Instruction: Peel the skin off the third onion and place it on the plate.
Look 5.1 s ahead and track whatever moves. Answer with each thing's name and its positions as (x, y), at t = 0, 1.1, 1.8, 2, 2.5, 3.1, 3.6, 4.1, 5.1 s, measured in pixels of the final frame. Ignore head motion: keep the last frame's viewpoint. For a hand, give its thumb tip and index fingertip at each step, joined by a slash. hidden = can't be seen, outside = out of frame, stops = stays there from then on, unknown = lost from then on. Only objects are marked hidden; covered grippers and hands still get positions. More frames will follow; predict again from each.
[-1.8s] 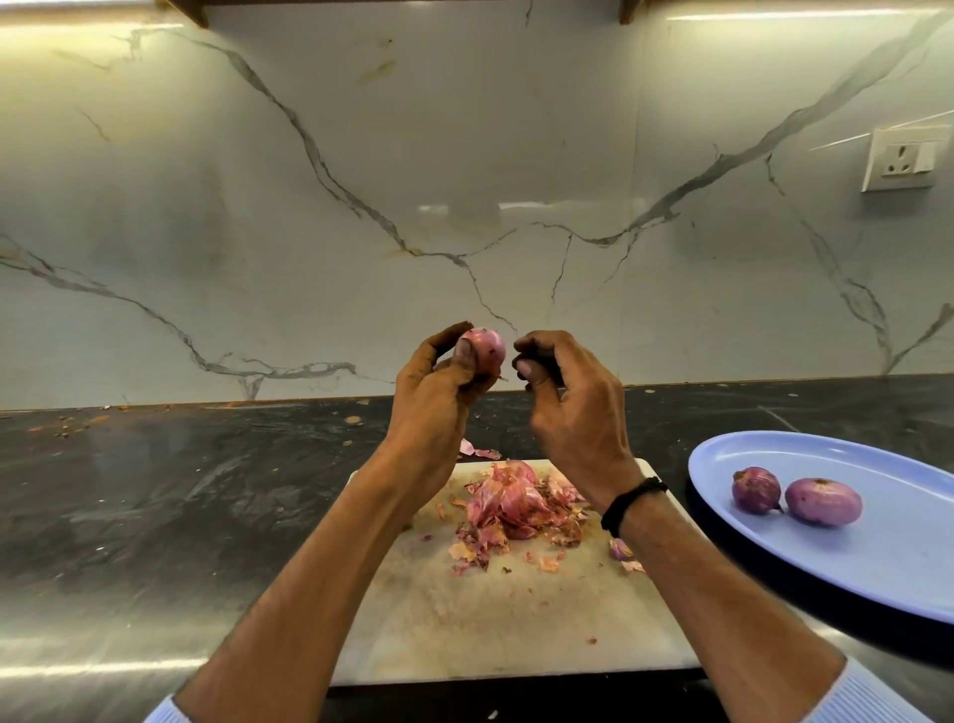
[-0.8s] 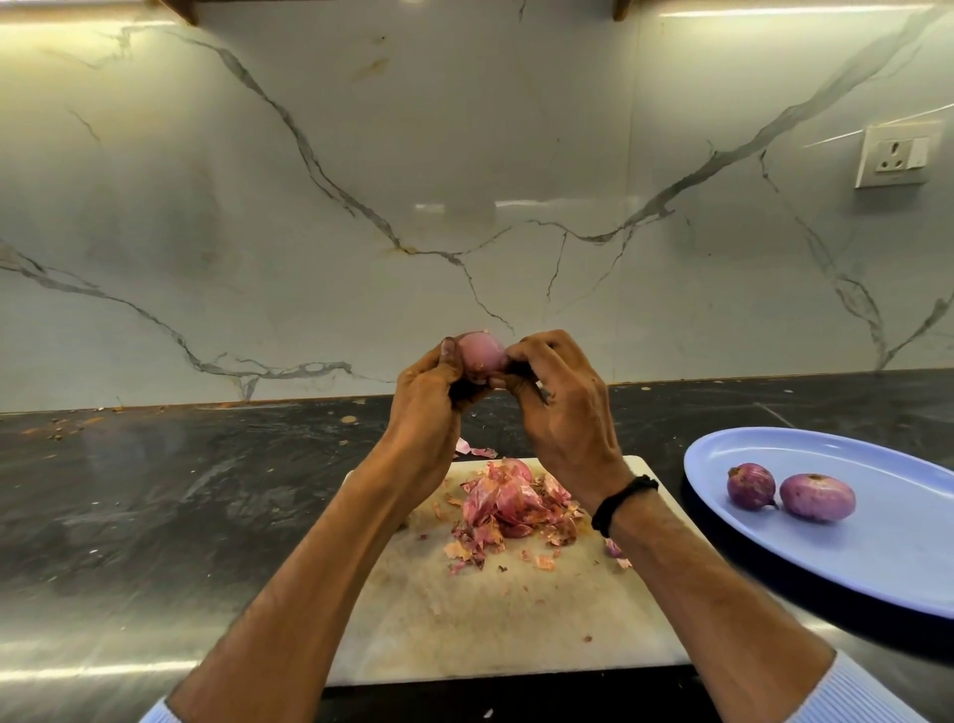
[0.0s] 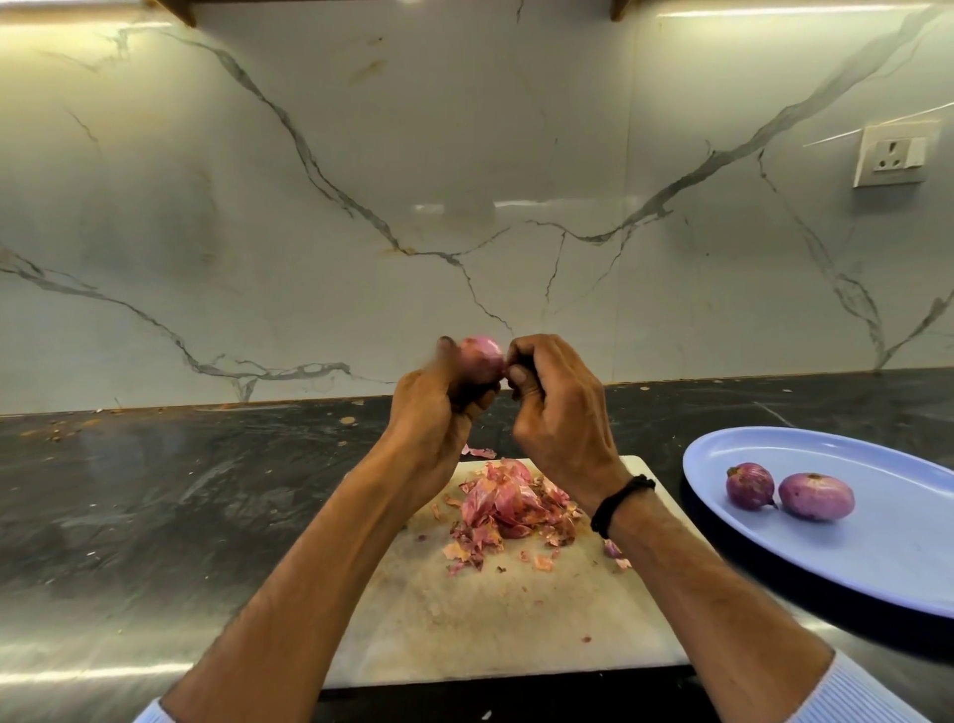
left hand: (440, 344)/(478, 355) (436, 338)/(479, 358) (443, 359)/(475, 344) (459, 334)/(486, 344) (448, 342)/(482, 347) (442, 345)/(469, 348) (463, 341)/(463, 330) (460, 340)/(479, 326) (465, 344)/(489, 345)
right hand: (526, 368)/(516, 363) (493, 375)/(503, 346) (486, 380)/(504, 335) (496, 376)/(504, 340) (495, 372)/(498, 334) (511, 362)/(513, 334) (474, 387)/(499, 339) (498, 371)/(513, 338) (514, 371)/(512, 363)

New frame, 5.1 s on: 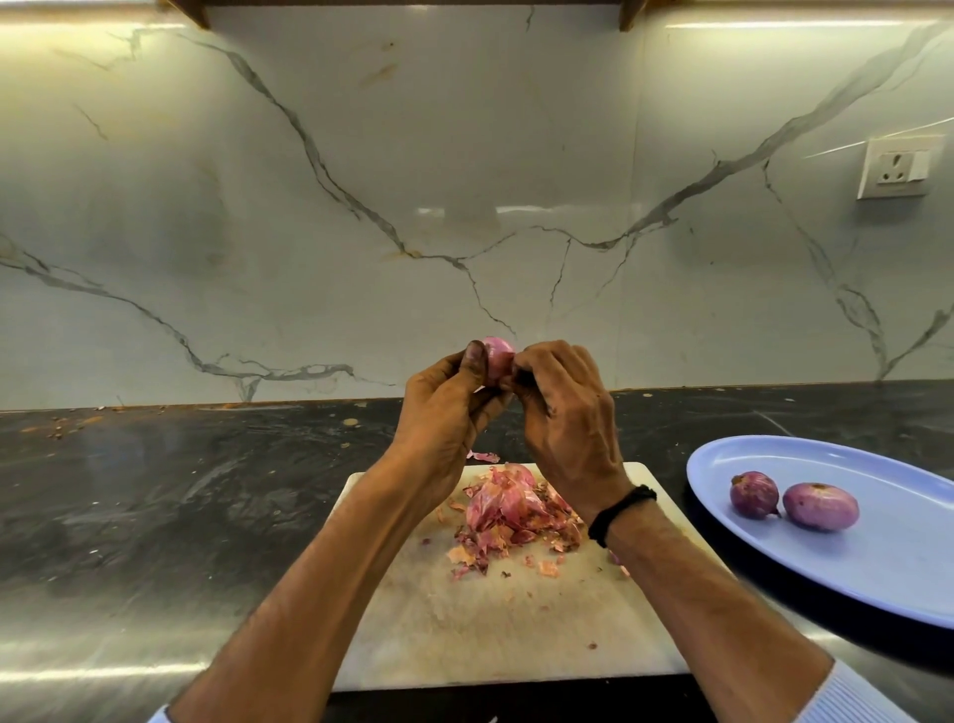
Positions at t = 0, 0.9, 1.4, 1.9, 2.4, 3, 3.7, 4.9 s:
left hand: (474, 348)/(497, 350) (478, 344)/(507, 350) (484, 351)/(507, 353) (475, 346)/(498, 351) (488, 351)/(510, 357) (480, 344)/(511, 359) (460, 342)/(493, 363) (484, 353)/(484, 331)
right hand: (522, 376)/(520, 367) (509, 380)/(515, 365) (515, 381)/(511, 353) (512, 368)/(516, 347) (532, 368)/(527, 363) (527, 360)/(524, 352) (533, 371)/(526, 368) (498, 384)/(522, 345)

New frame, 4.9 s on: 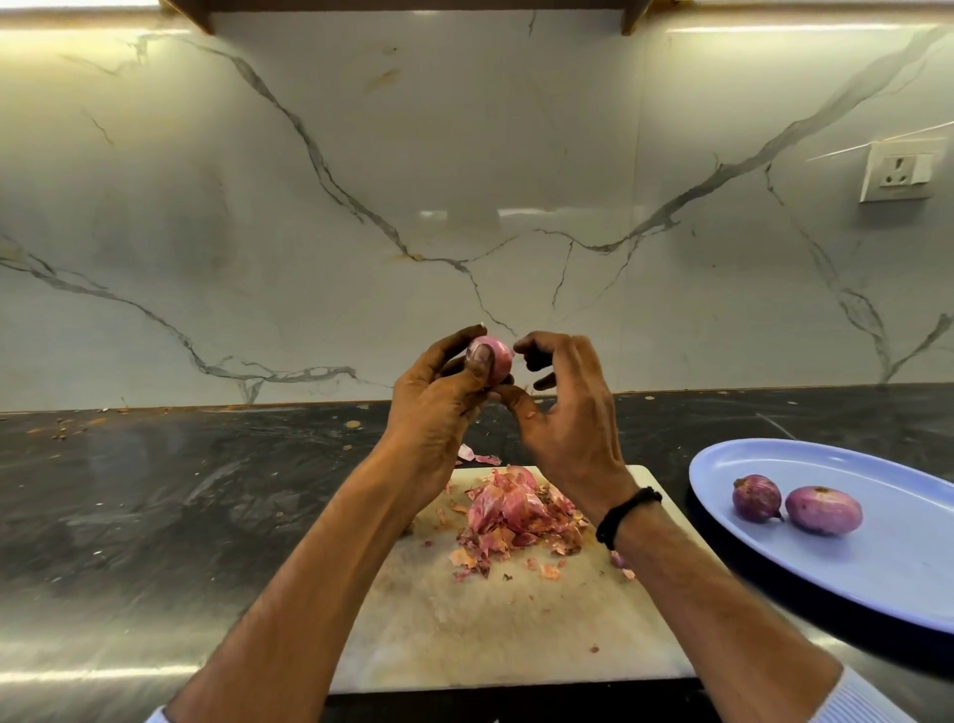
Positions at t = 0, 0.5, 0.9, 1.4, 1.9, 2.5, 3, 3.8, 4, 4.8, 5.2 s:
right hand: (499, 386)/(523, 348) (518, 381)/(522, 364) (516, 382)/(523, 353) (521, 378)/(524, 352) (520, 379)/(521, 349) (526, 386)/(525, 363) (520, 377)/(529, 352) (519, 376)/(523, 360) (520, 374)/(524, 358) (518, 377)/(519, 362) (534, 390)/(517, 372)

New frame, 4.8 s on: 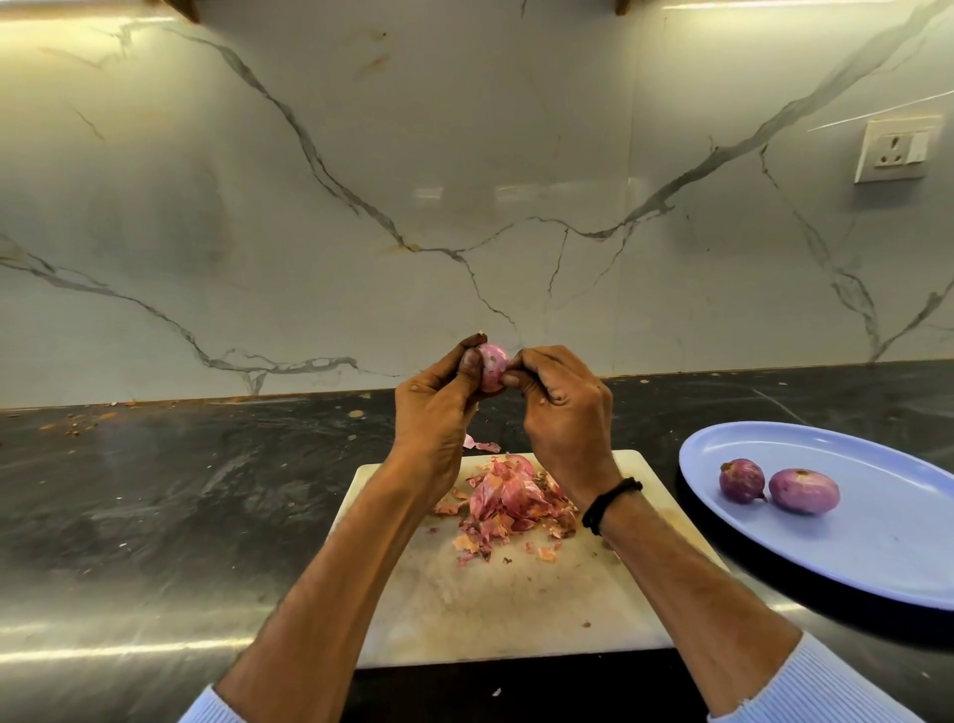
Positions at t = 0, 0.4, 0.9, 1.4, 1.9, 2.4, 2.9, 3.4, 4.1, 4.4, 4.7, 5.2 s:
small red onion: (490, 367) (493, 366) (490, 365) (502, 372) (470, 354) (482, 361) (483, 365) (485, 365) (486, 366) (479, 362) (486, 364) (488, 367)
left hand: (473, 359)/(482, 342) (474, 358)/(489, 348) (477, 357)/(491, 345) (498, 364)/(497, 343) (441, 348)/(469, 351) (458, 353)/(483, 347) (462, 352)/(485, 348) (464, 352)/(488, 349) (460, 350)/(489, 356) (448, 348)/(481, 357) (458, 348)/(490, 363) (460, 352)/(489, 362)
right hand: (515, 372)/(515, 358) (530, 384)/(513, 368) (519, 363)/(520, 349) (539, 370)/(528, 361) (538, 378)/(527, 370) (509, 368)/(510, 345) (510, 375)/(510, 361) (513, 371)/(514, 355) (516, 383)/(507, 370) (521, 374)/(517, 347) (492, 387)/(503, 352) (501, 385)/(508, 364)

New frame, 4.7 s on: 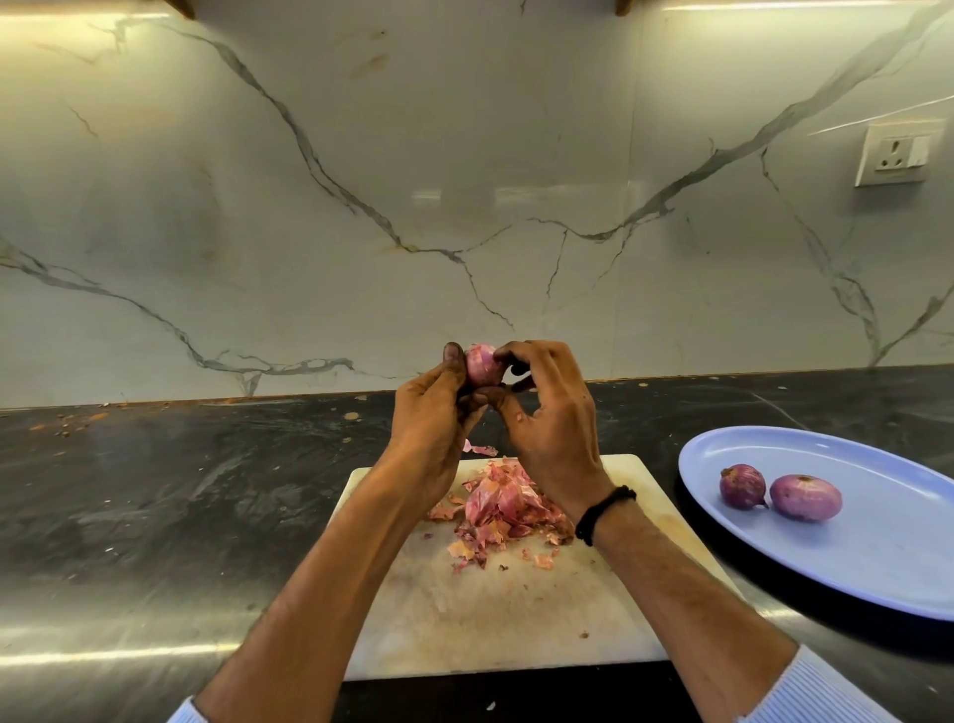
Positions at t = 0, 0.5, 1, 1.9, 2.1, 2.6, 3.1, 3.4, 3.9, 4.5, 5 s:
small red onion: (483, 367) (485, 370) (481, 366) (463, 371) (435, 361) (479, 373) (464, 365) (474, 369) (484, 375) (480, 374) (466, 372)
left hand: (455, 351)/(487, 366) (456, 355)/(486, 365) (453, 349)/(482, 353) (431, 359)/(461, 372) (405, 352)/(433, 364) (457, 359)/(479, 364) (447, 352)/(457, 347) (458, 356)/(464, 345) (474, 364)/(471, 348) (474, 362)/(472, 347) (454, 356)/(466, 358)
right hand: (489, 390)/(501, 354) (498, 388)/(505, 367) (516, 366)/(518, 340) (504, 392)/(491, 383) (521, 384)/(509, 378) (501, 375)/(506, 359) (514, 382)/(534, 398) (493, 391)/(510, 351) (499, 390)/(501, 362) (511, 370)/(509, 350) (509, 387)/(499, 382)

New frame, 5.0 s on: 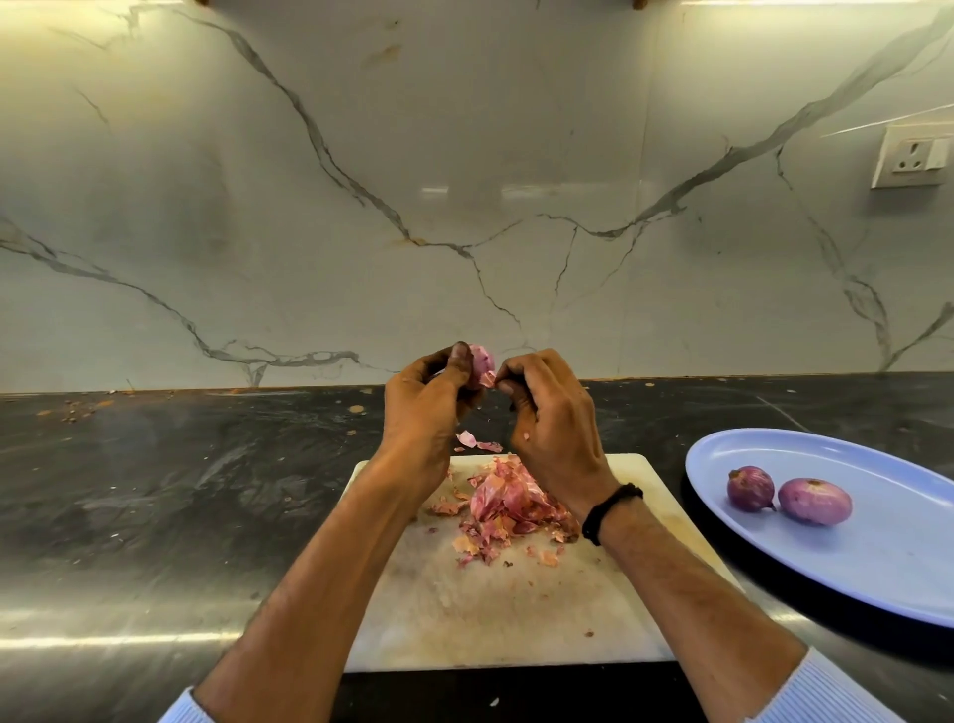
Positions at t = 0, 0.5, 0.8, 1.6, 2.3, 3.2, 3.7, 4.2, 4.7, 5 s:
small red onion: (474, 367) (471, 358) (476, 358) (479, 371) (489, 373) (482, 370) (491, 366) (493, 370) (491, 363) (501, 372)
left hand: (463, 350)/(475, 352) (458, 342)/(468, 353) (462, 341)/(468, 340) (486, 353)/(473, 356) (485, 348)/(477, 358) (460, 341)/(469, 356) (469, 351)/(478, 350) (477, 355)/(482, 354) (470, 346)/(487, 339) (484, 355)/(499, 348)
right hand: (517, 383)/(507, 377) (511, 383)/(527, 377) (492, 391)/(514, 361) (506, 396)/(499, 360) (515, 369)/(508, 348) (503, 380)/(507, 349) (508, 375)/(510, 352) (519, 380)/(510, 370) (519, 375)/(521, 368) (514, 356)/(523, 366)

